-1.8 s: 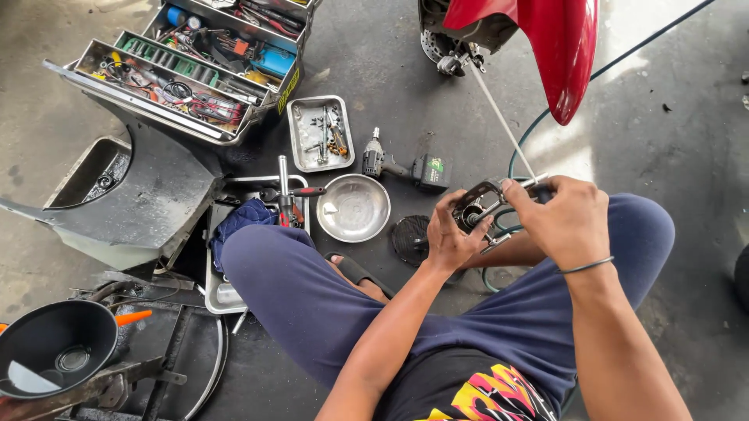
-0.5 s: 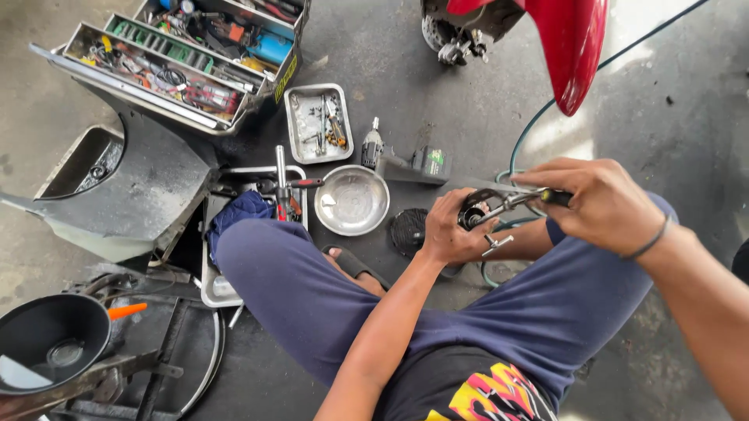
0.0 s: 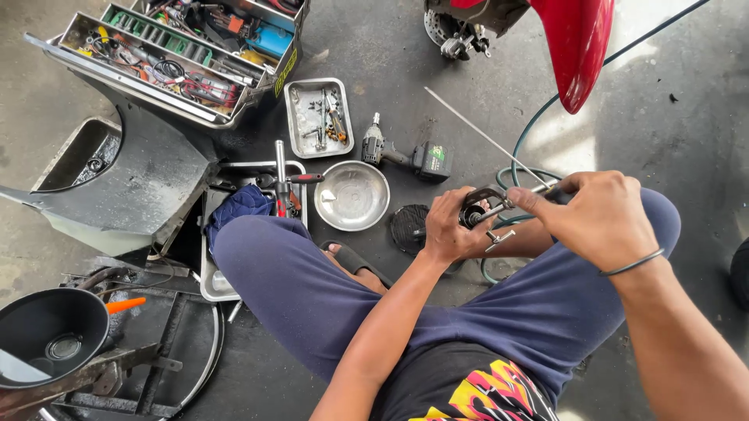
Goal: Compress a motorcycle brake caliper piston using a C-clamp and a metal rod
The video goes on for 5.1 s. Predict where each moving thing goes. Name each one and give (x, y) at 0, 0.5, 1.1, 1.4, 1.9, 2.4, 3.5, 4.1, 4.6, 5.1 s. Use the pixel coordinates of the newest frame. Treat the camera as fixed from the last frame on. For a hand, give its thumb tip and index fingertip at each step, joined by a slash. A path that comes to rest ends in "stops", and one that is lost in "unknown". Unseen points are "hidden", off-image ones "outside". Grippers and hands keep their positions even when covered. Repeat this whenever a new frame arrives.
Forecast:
long screwdriver with black and yellow handle: (506, 152) (478, 202) (360, 131) (326, 111) (331, 108) stops
metal C-clamp with T-handle: (499, 206) (488, 208) (420, 229) (427, 218) (439, 202) (519, 201) (503, 202) (493, 199) (492, 194) (487, 195)
black motorcycle fork tube: (472, 216) (464, 217) (405, 225) (411, 217) (422, 205) (489, 210) (478, 212) (473, 210) (470, 208) (465, 206)
left hand: (493, 213)/(475, 191) (489, 217)/(468, 193) (426, 217)/(407, 210) (406, 204)/(396, 198) (437, 209)/(422, 186) (510, 204)/(486, 193) (505, 208)/(476, 193) (490, 207)/(471, 192) (492, 202)/(467, 191) (487, 201)/(462, 190)
right hand: (518, 189)/(554, 207) (527, 206)/(502, 201) (377, 149)/(379, 147) (327, 136)/(335, 128) (415, 138)/(418, 142) (537, 197)/(539, 191) (546, 168)/(522, 182) (532, 198)/(508, 192) (512, 198)/(523, 190) (503, 179)/(515, 178)

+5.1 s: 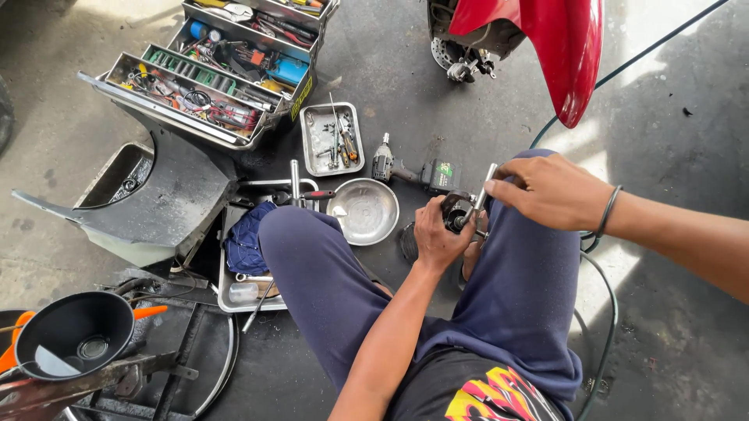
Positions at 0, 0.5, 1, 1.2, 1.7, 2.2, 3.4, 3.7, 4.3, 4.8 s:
right hand: (481, 191)/(496, 190) (509, 182)/(480, 186) (499, 190)/(484, 202) (499, 175)/(492, 161) (503, 178)/(472, 185) (498, 192)/(475, 195) (501, 204)/(520, 202) (526, 180)/(489, 188) (524, 187)/(490, 190) (501, 204)/(510, 207)

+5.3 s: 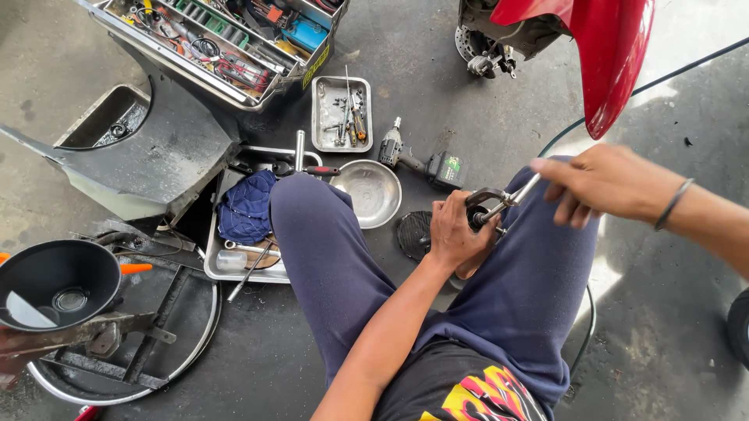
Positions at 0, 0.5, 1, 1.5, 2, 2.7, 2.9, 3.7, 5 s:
metal C-clamp with T-handle: (501, 201) (501, 202) (504, 205) (501, 205) (501, 203) (502, 204) (503, 206) (500, 203) (527, 203)
black motorcycle fork tube: (476, 218) (478, 216) (479, 219) (478, 220) (476, 218) (477, 219) (477, 220) (477, 218) (439, 233)
left hand: (496, 217)/(473, 200) (492, 215)/(473, 203) (496, 214)/(475, 203) (496, 213)/(474, 202) (494, 214)/(474, 203) (495, 214)/(473, 204) (494, 215)/(472, 205) (500, 215)/(471, 203) (516, 220)/(496, 199)
right hand: (536, 170)/(553, 205) (549, 190)/(516, 193) (535, 206)/(536, 205) (518, 188)/(552, 209) (555, 176)/(531, 177) (520, 184)/(560, 201) (537, 206)/(529, 204) (554, 183)/(518, 195) (595, 192)/(557, 192)

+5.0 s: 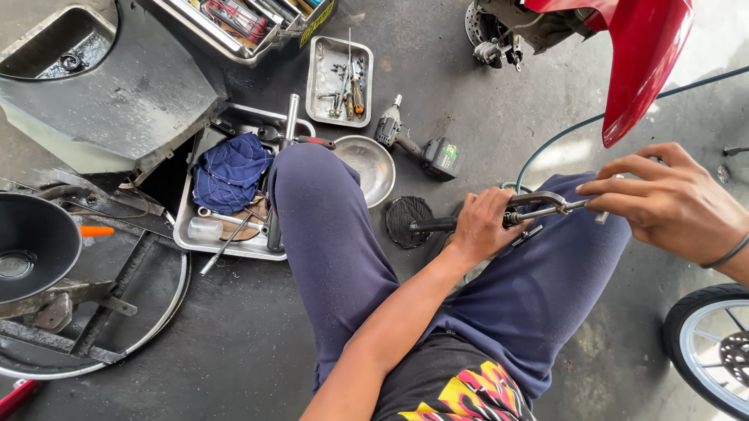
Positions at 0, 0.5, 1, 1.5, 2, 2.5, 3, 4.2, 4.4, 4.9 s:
metal C-clamp with T-handle: (550, 206) (553, 212) (556, 212) (549, 213) (546, 207) (546, 210) (542, 207) (534, 211) stops
black motorcycle fork tube: (449, 225) (451, 225) (453, 224) (455, 227) (499, 216) stops
left hand: (533, 220)/(514, 196) (535, 223)/(515, 202) (535, 223)/(515, 203) (533, 223)/(510, 205) (524, 230)/(519, 210) (519, 229)/(526, 215) (517, 228)/(522, 216) stops
right hand: (627, 204)/(589, 200) (636, 212)/(596, 210) (616, 221)/(592, 197) (600, 224)/(598, 206) (591, 208)/(610, 178) (632, 208)/(596, 200) (607, 202)/(576, 202) (597, 215)/(571, 201) (622, 190)/(583, 173) (611, 219)/(570, 212)

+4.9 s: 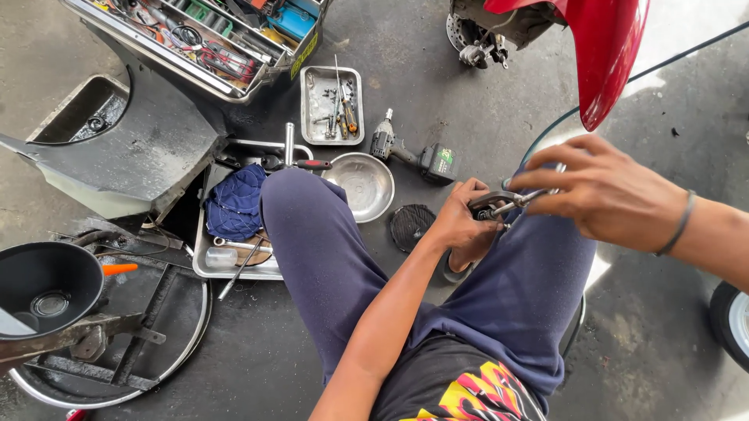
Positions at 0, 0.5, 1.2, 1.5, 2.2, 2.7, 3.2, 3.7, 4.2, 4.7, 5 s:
right hand: (574, 202)/(533, 200) (575, 196)/(530, 200) (572, 184)/(537, 190) (548, 203)/(535, 176) (569, 203)/(529, 211) (564, 197)/(526, 205) (562, 192)/(529, 197) (551, 209)/(538, 174) (532, 205)/(559, 185) (552, 175)/(541, 149) (550, 199)/(528, 193)

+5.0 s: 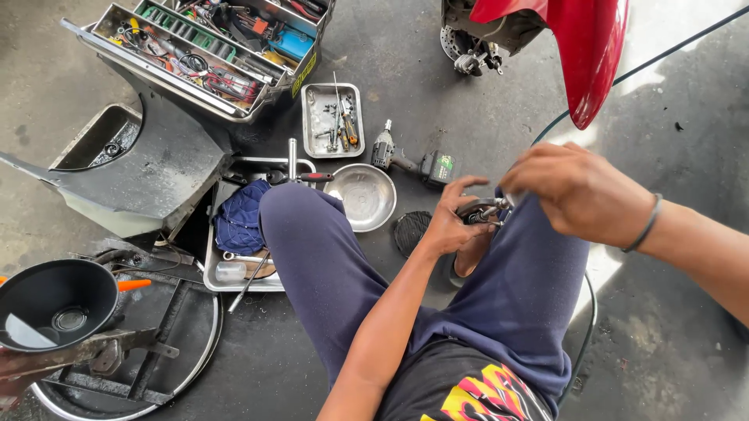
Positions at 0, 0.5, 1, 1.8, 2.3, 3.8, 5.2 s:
right hand: (540, 194)/(517, 190) (541, 206)/(516, 184) (537, 207)/(521, 184) (547, 178)/(526, 165) (557, 173)/(520, 177) (556, 189)/(519, 199) (546, 193)/(518, 196)

